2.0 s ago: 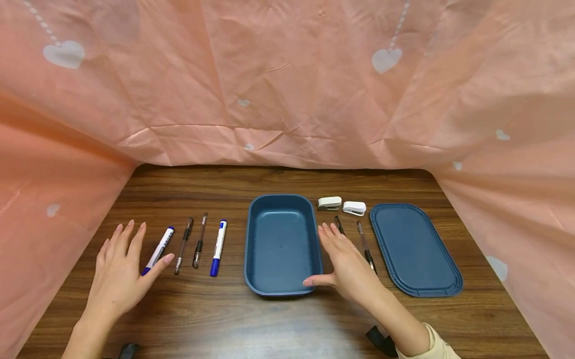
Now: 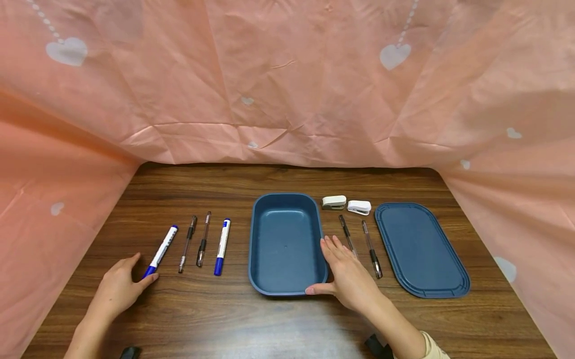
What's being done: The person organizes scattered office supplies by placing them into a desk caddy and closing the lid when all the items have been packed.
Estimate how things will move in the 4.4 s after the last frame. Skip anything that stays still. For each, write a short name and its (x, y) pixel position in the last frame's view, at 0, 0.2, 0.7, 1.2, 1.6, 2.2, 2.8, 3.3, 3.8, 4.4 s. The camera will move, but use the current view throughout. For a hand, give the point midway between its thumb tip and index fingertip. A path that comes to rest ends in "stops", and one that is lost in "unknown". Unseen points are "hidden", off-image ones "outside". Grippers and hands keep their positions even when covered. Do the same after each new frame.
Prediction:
white marker with blue cap: (161, 253) (161, 253) (160, 253) (159, 252) (155, 245) (178, 217) (225, 216) (270, 226) (300, 238) (307, 252)
left hand: (153, 264) (155, 264) (156, 266) (155, 267) (152, 261) (179, 236) (226, 232) (271, 240) (303, 250) (312, 260)

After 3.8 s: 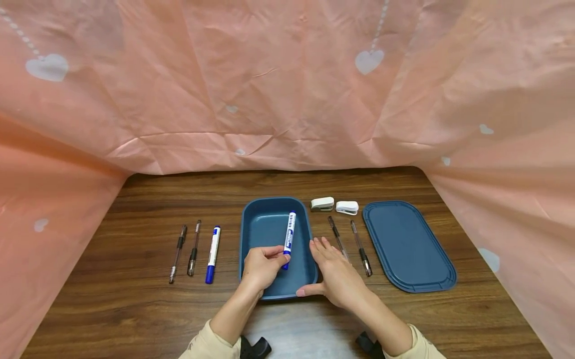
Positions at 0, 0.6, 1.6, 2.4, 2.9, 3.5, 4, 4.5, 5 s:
white marker with blue cap: (289, 240) (297, 254) stops
left hand: (293, 253) (303, 262) (307, 263) (305, 262) (303, 260) (290, 237) (262, 219) (210, 207) (162, 200)

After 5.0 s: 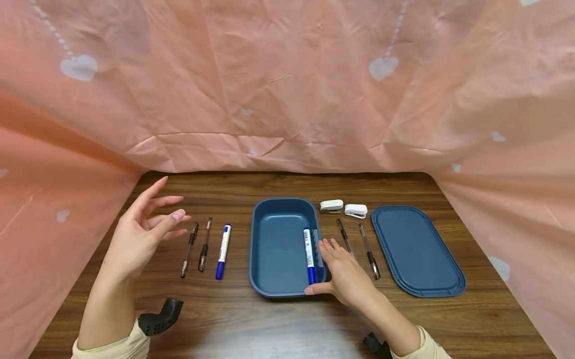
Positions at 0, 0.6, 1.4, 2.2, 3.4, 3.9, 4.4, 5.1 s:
clear pen with black cap: (190, 250) (190, 250) (190, 250) (189, 248) (212, 225) (253, 230) (284, 243) (295, 259)
left hand: (181, 195) (183, 226) (186, 240) (192, 242) (218, 218) (259, 222) (291, 235) (302, 253)

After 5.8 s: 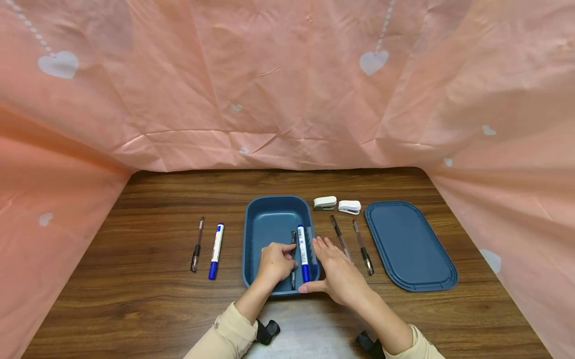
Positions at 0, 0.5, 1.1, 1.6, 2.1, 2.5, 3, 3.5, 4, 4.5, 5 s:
left hand: (301, 254) (301, 255) (302, 255) (300, 248) (290, 232) (276, 217) (221, 193) (191, 193) (192, 210) (194, 228) (199, 234)

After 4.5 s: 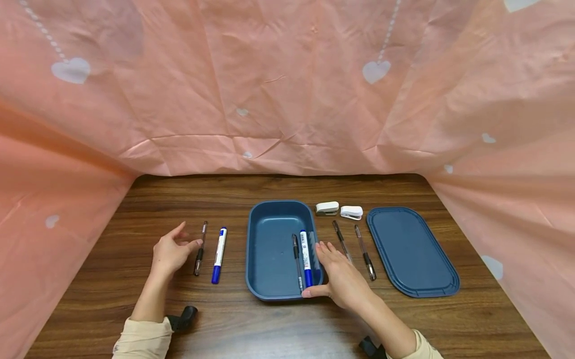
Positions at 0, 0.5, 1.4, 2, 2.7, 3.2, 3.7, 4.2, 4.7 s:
clear pen with black cap: (201, 248) (201, 248) (203, 244) (199, 241) (209, 222) (227, 220) (267, 240) (286, 258) (288, 264)
left hand: (198, 231) (202, 238) (203, 239) (204, 237) (214, 217) (234, 215) (274, 236) (294, 253) (296, 261)

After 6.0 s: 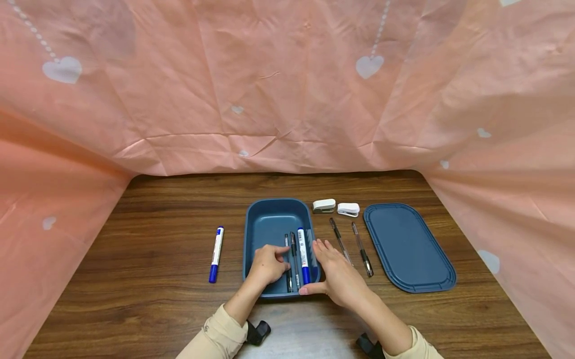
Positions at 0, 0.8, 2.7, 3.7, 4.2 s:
left hand: (295, 257) (288, 233) (207, 214) (220, 239) (218, 241)

